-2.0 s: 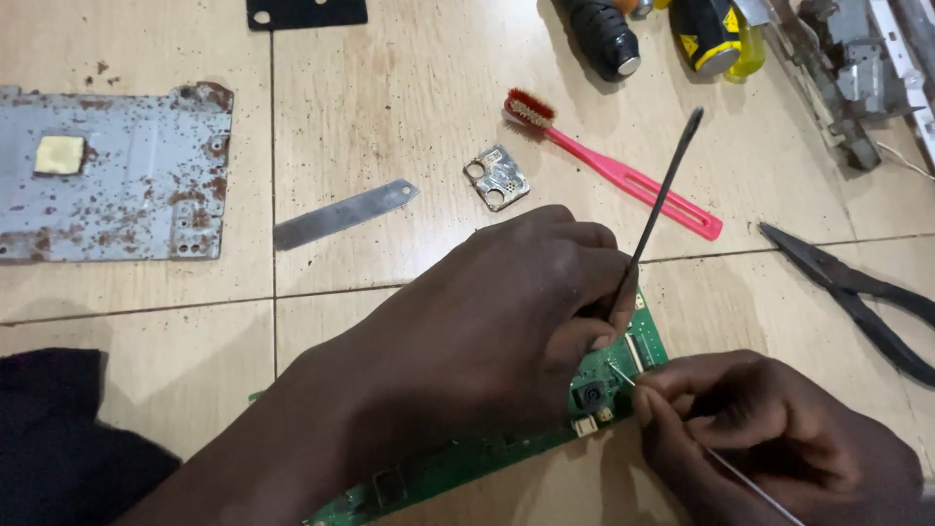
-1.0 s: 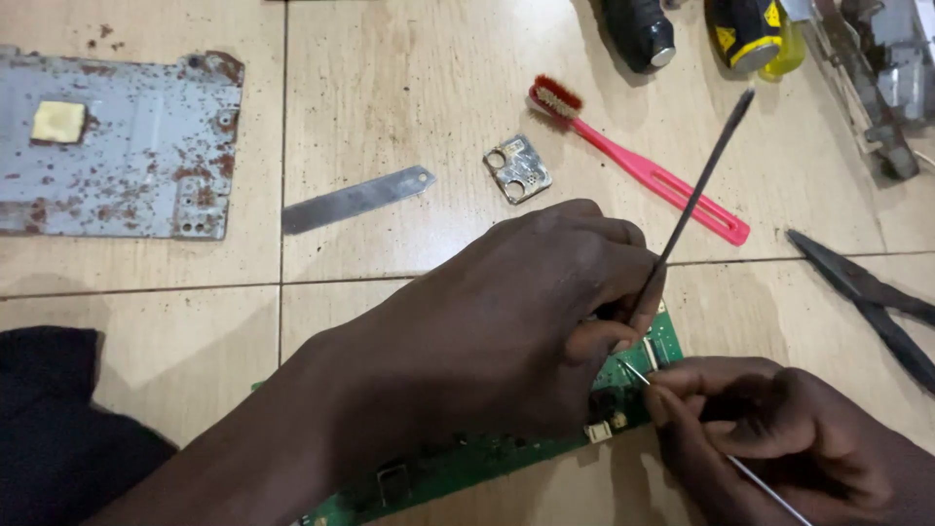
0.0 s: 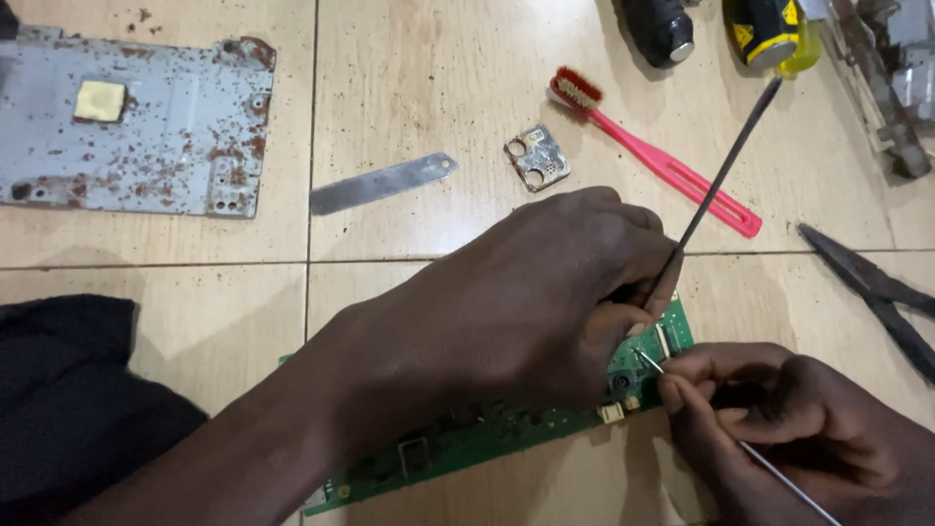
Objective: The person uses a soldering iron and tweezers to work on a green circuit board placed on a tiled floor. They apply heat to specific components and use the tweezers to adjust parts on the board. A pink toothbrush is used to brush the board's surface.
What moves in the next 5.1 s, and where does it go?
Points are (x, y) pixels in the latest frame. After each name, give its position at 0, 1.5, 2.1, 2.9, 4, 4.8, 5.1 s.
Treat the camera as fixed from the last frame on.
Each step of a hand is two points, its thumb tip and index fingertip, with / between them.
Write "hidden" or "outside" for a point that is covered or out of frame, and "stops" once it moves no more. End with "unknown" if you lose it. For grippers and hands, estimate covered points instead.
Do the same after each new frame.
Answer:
long dark needle with a large eye: (710, 197) (712, 202) (710, 205) (704, 208) (684, 203) (698, 212) (704, 201)
thin silver needle: (748, 449) (742, 453) (743, 454) (757, 466) outside outside (917, 280)
left hand: (614, 329)/(622, 332) (621, 333)/(614, 339) (611, 332)/(618, 339) (620, 329)/(632, 334) (645, 339)/(661, 349) (631, 341)/(641, 348) (620, 336)/(637, 348)
right hand: (703, 417)/(685, 438) (675, 386)/(719, 459) (676, 385)/(688, 443) (665, 394)/(727, 470) (814, 386)/(869, 447) (807, 295)/(843, 365) (870, 193)/outside

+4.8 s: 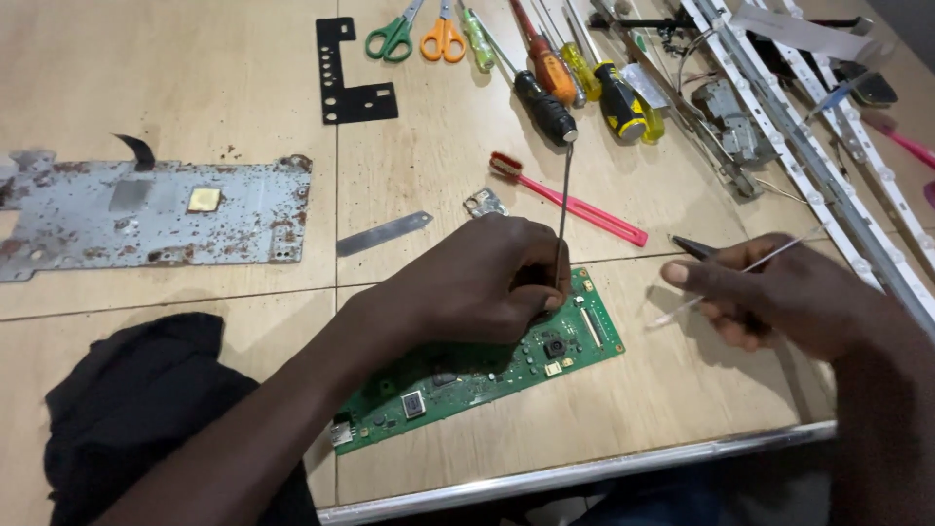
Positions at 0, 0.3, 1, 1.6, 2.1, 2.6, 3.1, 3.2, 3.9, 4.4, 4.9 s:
green circuit board: (470, 359) (470, 359) (470, 359) (470, 358) (470, 358) (472, 360) (474, 360) (470, 366) (479, 361) (495, 330) (475, 360)
long dark needle with a large eye: (564, 216) (564, 209) (565, 222) (558, 220) (550, 222) (550, 225) (553, 227) (551, 234) (547, 234) (540, 207) (538, 216)
thin silver needle: (742, 272) (712, 244) (646, 183) stops
pink toothbrush: (570, 202) (570, 202) (615, 179) (603, 366) (606, 356) (609, 383) (612, 352) (615, 381) (730, 335) (687, 310) (661, 304)
left hand: (542, 301)/(551, 307) (534, 299)/(546, 305) (545, 303)/(548, 309) (541, 303)/(545, 308) (543, 304)/(539, 315) (542, 303)/(538, 310) (543, 305)/(544, 315) (546, 304)/(547, 314) (545, 303)/(542, 315) (557, 267)/(556, 288) (550, 289)/(553, 295)
right hand: (671, 272)/(709, 318) (688, 201)/(750, 215) (626, 208)/(632, 203) (621, 400)/(609, 385) (628, 391)/(621, 377) (633, 413)/(609, 389) (638, 394)/(613, 376) (639, 399)/(613, 384) (767, 357)/(746, 336) (680, 348)/(668, 320) (690, 228)/(690, 217)

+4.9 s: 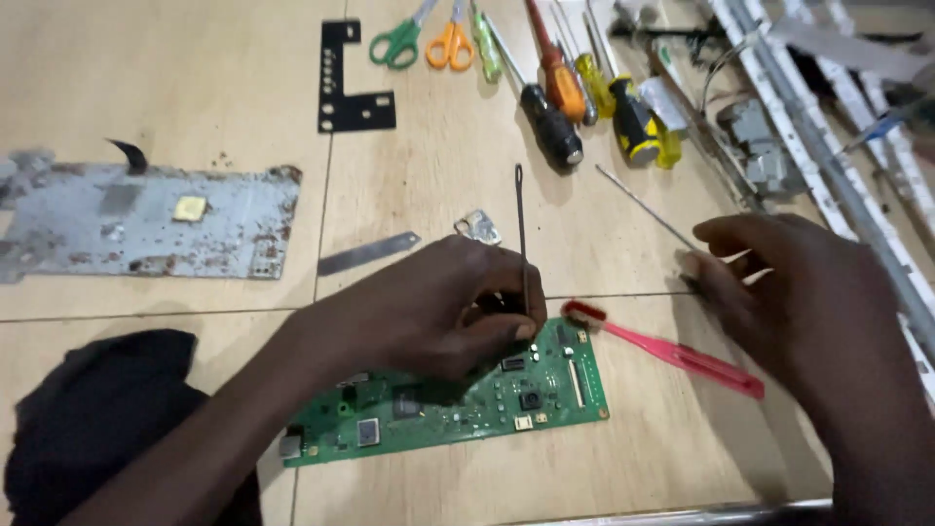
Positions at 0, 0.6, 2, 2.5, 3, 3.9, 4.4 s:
long dark needle with a large eye: (523, 245) (536, 254) (534, 276) (531, 277) (530, 283) stops
thin silver needle: (660, 219) (775, 333) (641, 408) (643, 404) (646, 407) (651, 405) (661, 413)
left hand: (529, 326)/(533, 333) (529, 343)/(536, 354) (487, 359)/(481, 353) (512, 356)/(498, 362) (503, 357)/(503, 364) (505, 355)/(502, 361) (510, 351)/(524, 351)
right hand: (697, 264)/(699, 250) (727, 343)/(739, 335) (601, 400)/(606, 393) (578, 380)/(596, 402) stops

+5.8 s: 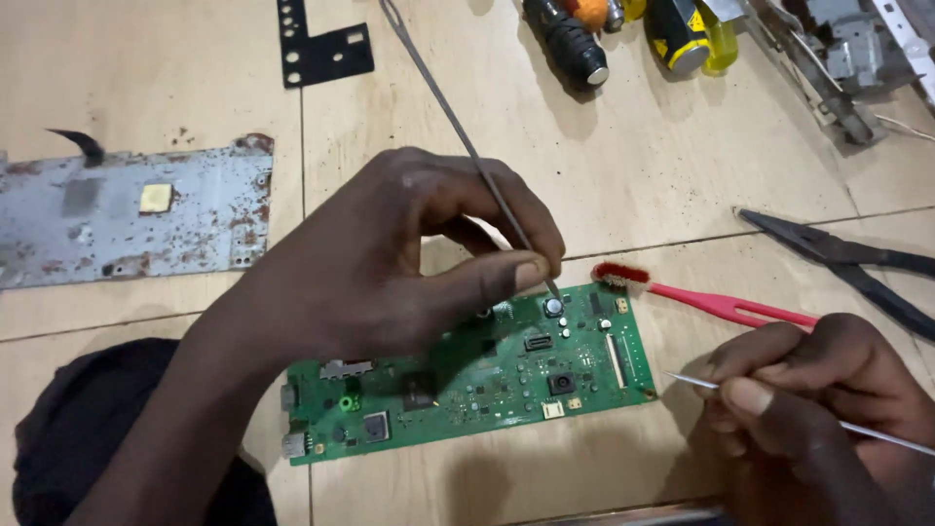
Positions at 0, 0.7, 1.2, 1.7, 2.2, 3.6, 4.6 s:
long dark needle with a large eye: (469, 146) (518, 199) (528, 209) (550, 226) (545, 221) (582, 208) (579, 209)
thin silver needle: (833, 422) (796, 413) (773, 409) (756, 404) (724, 361) hidden (684, 354)
left hand: (552, 272)/(559, 277) (560, 280)/(568, 293) (550, 289)/(565, 308) (534, 301)/(561, 324) (484, 313)/(522, 322) (531, 315)/(527, 326) (526, 306)/(521, 335)
right hand: (736, 387)/(780, 402) (706, 373)/(752, 393) (684, 371)/(719, 387) (665, 361)/(676, 351) (613, 350)/(607, 356) (613, 354)/(631, 386) (578, 334)/(589, 325)

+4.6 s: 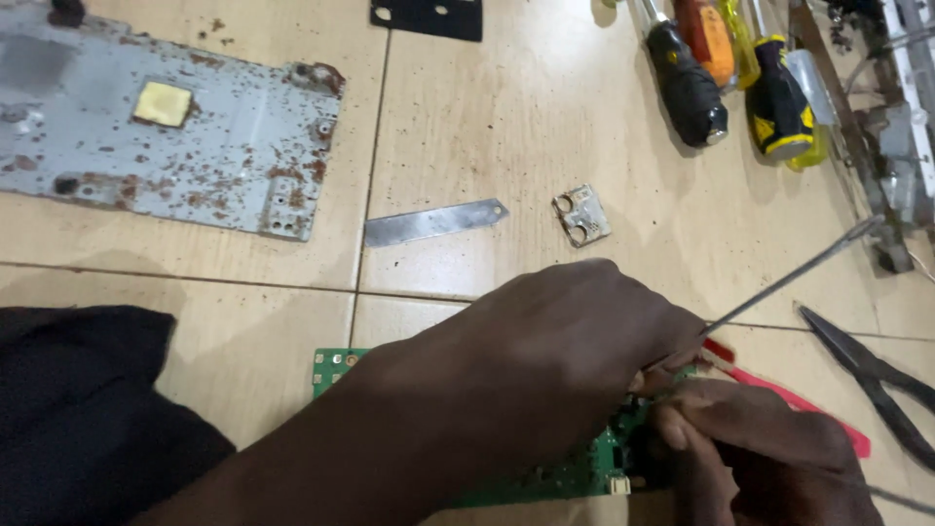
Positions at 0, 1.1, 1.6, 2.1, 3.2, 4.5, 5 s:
thin silver needle: (818, 470) (790, 438) (790, 436) (789, 451) (779, 438) hidden hidden
left hand: (664, 383)/(634, 408) (633, 371)/(618, 397) (630, 378)/(621, 399) (638, 377)/(622, 402) (625, 378)/(617, 391) (646, 380)/(624, 394) (648, 388)/(619, 380)
right hand: (672, 410)/(693, 406) (682, 409)/(696, 394) (673, 398)/(687, 388) (681, 415)/(695, 405) (665, 408)/(678, 396) (665, 426)/(655, 405) (678, 432)/(671, 409)

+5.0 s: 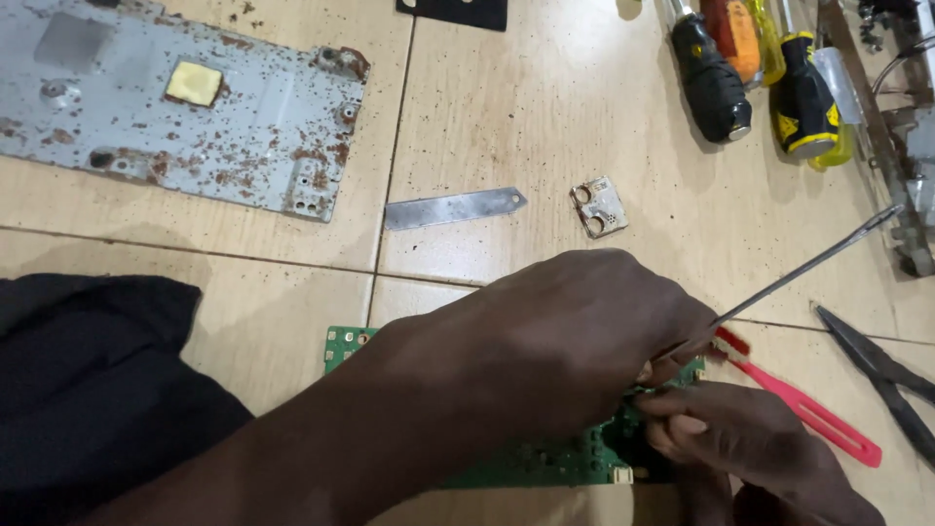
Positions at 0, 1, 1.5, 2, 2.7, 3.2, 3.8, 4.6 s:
long dark needle with a large eye: (771, 288) (756, 279) (757, 286) (764, 293) (751, 294) (751, 291) (754, 295) (757, 296)
thin silver needle: hidden (797, 451) (797, 496) (800, 467) (810, 412) (806, 427) (797, 451) (848, 470)
left hand: (658, 379)/(629, 370) (652, 373)/(617, 383) (633, 367)/(617, 388) (658, 372)/(623, 385) (595, 367)/(629, 402) (600, 361)/(629, 390) (605, 362)/(622, 385) (591, 378)/(630, 404)
right hand: (686, 426)/(679, 403) (675, 420)/(682, 408) (662, 416)/(679, 420) (659, 412)/(673, 415) (666, 404)/(689, 399) (682, 402)/(709, 407) (649, 411)/(669, 416) (768, 412)/(791, 437)

